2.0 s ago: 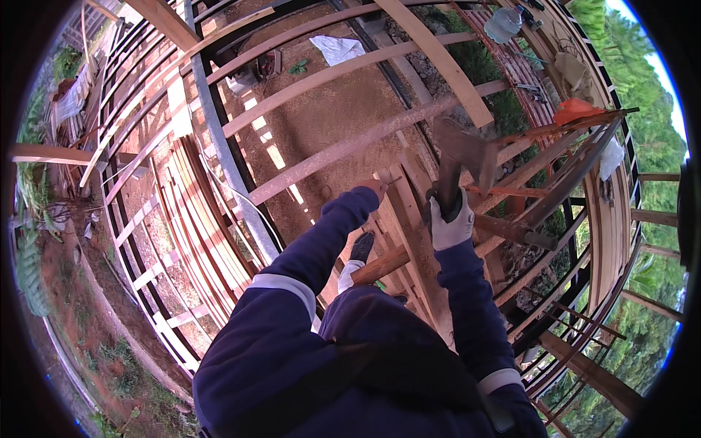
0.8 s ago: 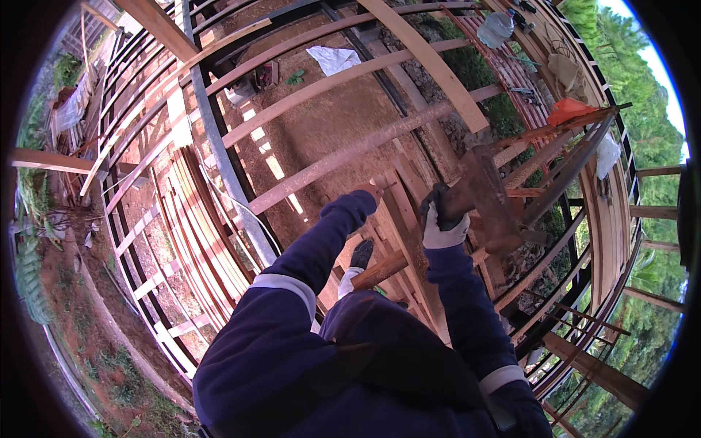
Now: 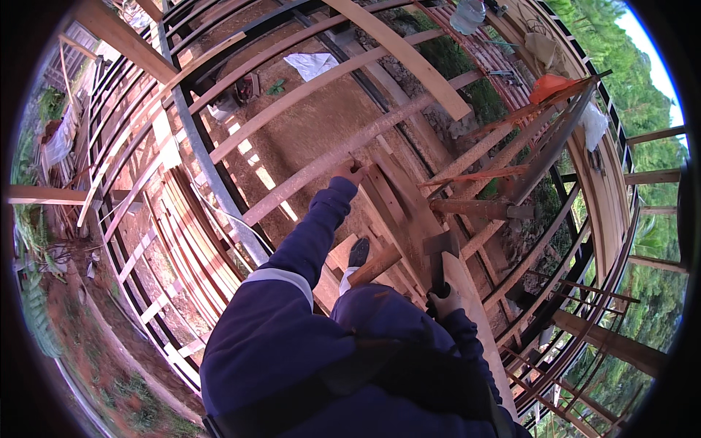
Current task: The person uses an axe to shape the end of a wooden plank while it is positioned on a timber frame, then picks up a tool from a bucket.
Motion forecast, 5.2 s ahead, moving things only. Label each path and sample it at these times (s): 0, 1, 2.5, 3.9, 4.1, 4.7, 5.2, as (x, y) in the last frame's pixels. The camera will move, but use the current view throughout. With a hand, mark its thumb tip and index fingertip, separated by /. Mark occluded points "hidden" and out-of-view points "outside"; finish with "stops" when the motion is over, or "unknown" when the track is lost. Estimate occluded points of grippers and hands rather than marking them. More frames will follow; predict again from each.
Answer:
axe with black handle: (437, 263) (417, 194) (421, 209) (431, 253) (425, 251) (422, 209) (402, 183)
thin metal nail: (355, 165) (379, 174) (378, 177) (347, 173) (365, 169) (377, 172) (377, 176)
left hand: (367, 168)/(365, 171) (379, 179)/(380, 176) (376, 181)/(377, 175) (356, 175)/(354, 176) (372, 167)/(366, 166) (378, 178)/(377, 174) (377, 177)/(376, 175)
right hand: (430, 293)/(434, 290) (411, 229)/(423, 211) (402, 218)/(415, 200) (426, 281)/(431, 278) (424, 278)/(429, 276) (418, 236)/(426, 230) (403, 212)/(414, 198)

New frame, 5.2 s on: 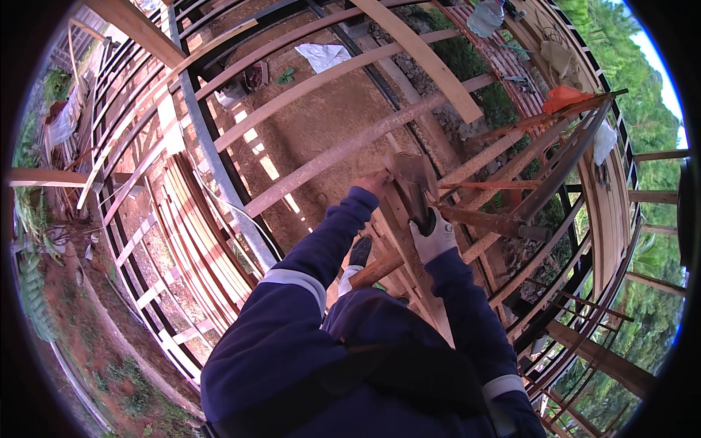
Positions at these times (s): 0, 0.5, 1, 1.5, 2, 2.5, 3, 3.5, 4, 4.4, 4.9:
axe with black handle: (416, 192) (435, 204) (431, 258) (417, 214) (406, 193) (406, 188) (417, 183) (413, 203) (442, 303) (433, 358) (324, 391)
thin metal nail: (389, 178) (379, 172) (370, 191) (379, 183) (377, 185) (375, 186) (375, 186) (378, 224) (381, 261) (413, 266) (452, 352)
left hand: (389, 180)/(388, 177) (380, 170)/(377, 169) (374, 188)/(371, 187) (372, 189)/(368, 188) (369, 194)/(366, 194) (368, 193)/(364, 194) (366, 194)/(362, 194) (371, 200)/(367, 199) (380, 267)/(375, 271) (413, 274)/(409, 272) (449, 354)/(447, 349)
right hand: (415, 223)/(428, 208) (427, 237)/(438, 227) (426, 288)/(430, 287) (417, 246)/(424, 240) (408, 221)/(420, 212) (407, 220)/(420, 208) (412, 216)/(424, 201) (412, 234)/(422, 230) (434, 326)/(441, 325) (412, 370)/(413, 371) (310, 386)/(307, 385)

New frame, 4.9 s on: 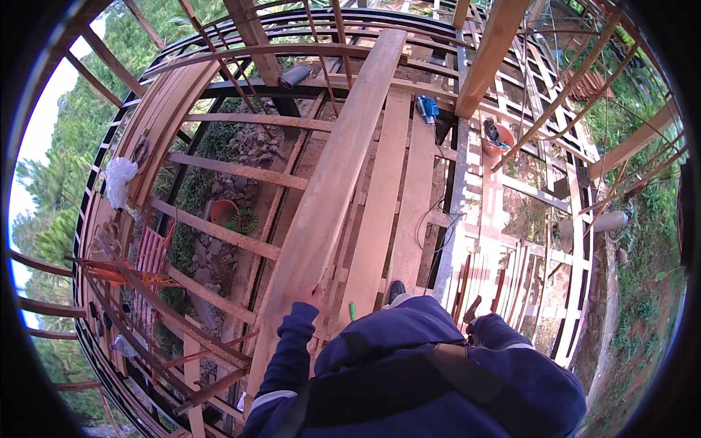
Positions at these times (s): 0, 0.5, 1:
axe with black handle: (471, 314) (468, 243) (456, 140)
thin metal nail: (319, 281) (409, 225) (438, 158)
left hand: (321, 287)/(321, 287) (409, 228)/(406, 231) (438, 158)/(436, 162)
right hand: (469, 337)/(471, 337) (467, 260)/(466, 262) (454, 155)/(453, 157)

